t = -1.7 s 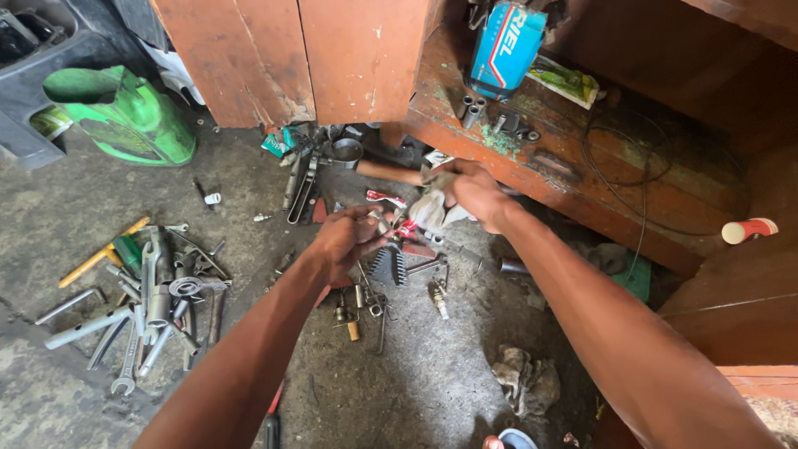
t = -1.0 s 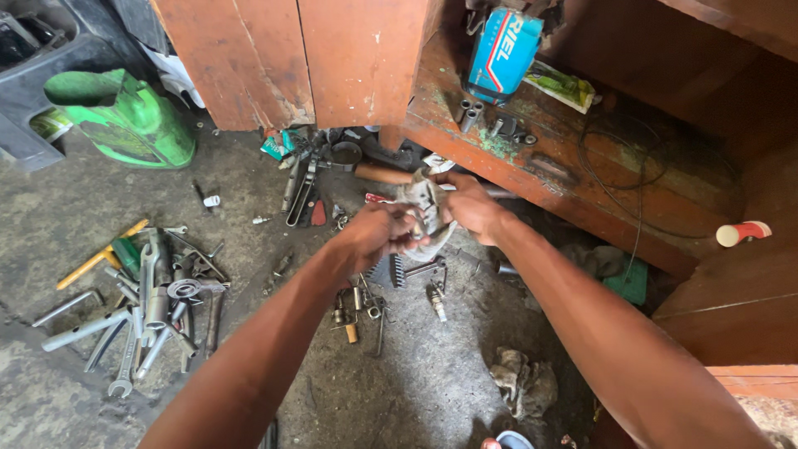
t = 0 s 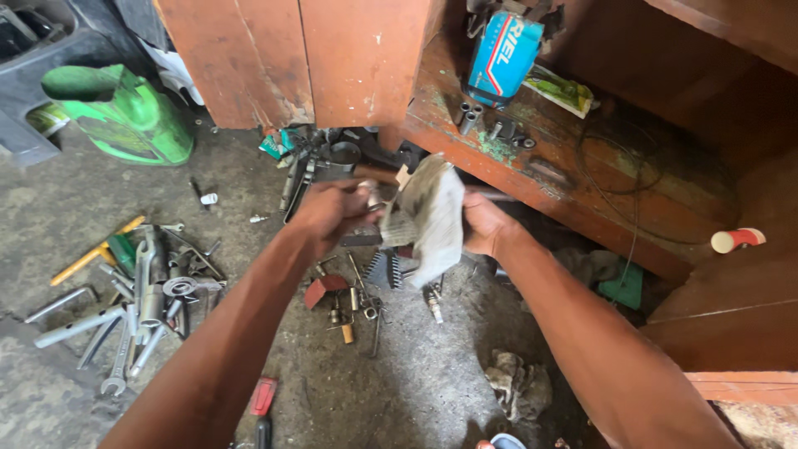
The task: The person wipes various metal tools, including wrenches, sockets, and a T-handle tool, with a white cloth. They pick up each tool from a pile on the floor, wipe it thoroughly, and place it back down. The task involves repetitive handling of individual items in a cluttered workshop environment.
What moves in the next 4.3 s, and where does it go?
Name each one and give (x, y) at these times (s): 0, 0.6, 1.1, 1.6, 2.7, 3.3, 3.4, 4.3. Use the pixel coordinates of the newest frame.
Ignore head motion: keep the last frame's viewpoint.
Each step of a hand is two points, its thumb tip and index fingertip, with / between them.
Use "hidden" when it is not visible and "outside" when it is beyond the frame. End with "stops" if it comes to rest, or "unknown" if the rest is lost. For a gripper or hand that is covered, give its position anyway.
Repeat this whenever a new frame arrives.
dirty white cloth: (430, 218) (422, 256) (403, 236) (401, 241) (412, 249) (418, 247) (419, 240) (401, 243)
short steel socket: (372, 196) hidden hidden (398, 209) (388, 221) (394, 231) (395, 233) hidden
left hand: (364, 192)/(375, 187) (417, 254)/(411, 258) (372, 193)/(375, 212) (382, 201)/(395, 210) (385, 197)/(409, 206) (399, 212)/(410, 220) (397, 218)/(407, 219) (387, 218)/(405, 223)
right hand: (441, 186)/(417, 194) (430, 178)/(421, 190) (408, 215)/(401, 199) (402, 192)/(376, 178) (399, 220)/(394, 213) (413, 221)/(398, 205) (428, 208)/(412, 187) (386, 223)/(386, 190)

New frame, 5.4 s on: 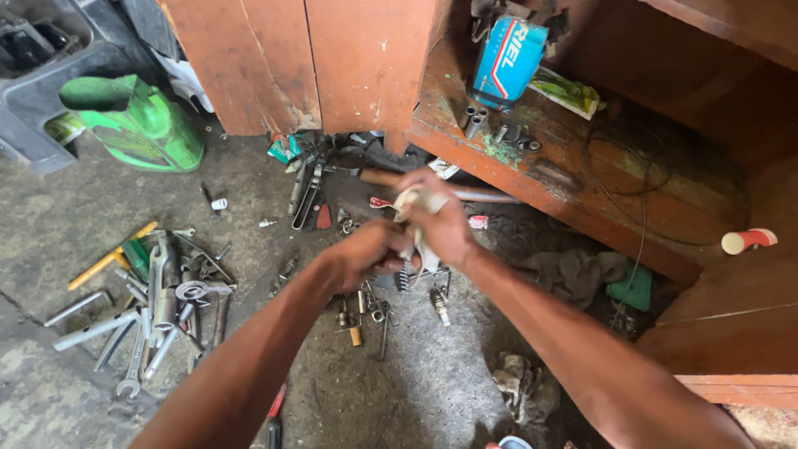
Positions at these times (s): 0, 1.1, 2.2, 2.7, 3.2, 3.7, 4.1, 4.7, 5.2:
dirty white cloth: (418, 234) (463, 220) (507, 237) (502, 235) (425, 241) (415, 263) (402, 271) (394, 254) (403, 256)
green-handled screwdriver: hidden hidden (463, 204) (457, 187) (399, 229) (391, 225) hidden hidden hidden
left hand: (410, 230)/(416, 241) (202, 268)/(202, 247) (438, 214)/(446, 208) (455, 198)/(454, 196) (401, 225)/(410, 223) (414, 243)/(401, 225) (405, 250)/(412, 251) (369, 208)/(394, 216) (385, 228)/(398, 226)
right hand: (401, 210)/(401, 189) (472, 192)/(460, 174) (518, 197)/(505, 207) (507, 202)/(495, 204) (418, 222)/(413, 200) (406, 210)/(393, 221) (384, 192)/(391, 235) (412, 251)/(409, 187) (400, 236)/(405, 196)

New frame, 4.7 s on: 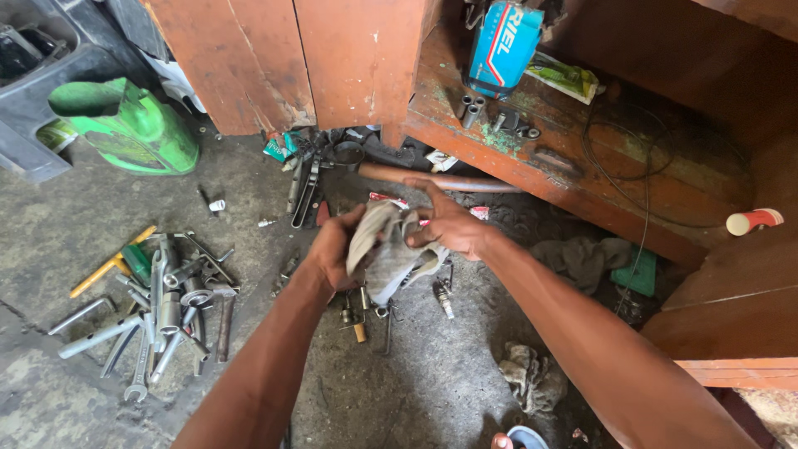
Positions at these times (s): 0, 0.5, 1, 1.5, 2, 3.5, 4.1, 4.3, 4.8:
dirty white cloth: (393, 249) (402, 251) (414, 250) (392, 245) (388, 244) (399, 251) (441, 235) (460, 209) (448, 204)
green-handled screwdriver: hidden hidden hidden hidden hidden hidden (213, 231) (133, 253) (147, 289)
left hand: (366, 205)/(391, 212) (383, 224)/(396, 222) (388, 213)/(389, 214) (371, 206)/(372, 212) (364, 215)/(368, 215) (371, 206)/(383, 201) (228, 239)/(211, 229) (171, 276)/(139, 244) (242, 251)/(245, 238)
right hand: (410, 246)/(405, 182) (397, 232)/(401, 191) (413, 194)/(405, 204) (393, 213)/(396, 218) (390, 219)/(384, 215) (394, 219)/(389, 206) (448, 181)/(445, 179) (466, 161)/(464, 160) (439, 199)/(427, 159)

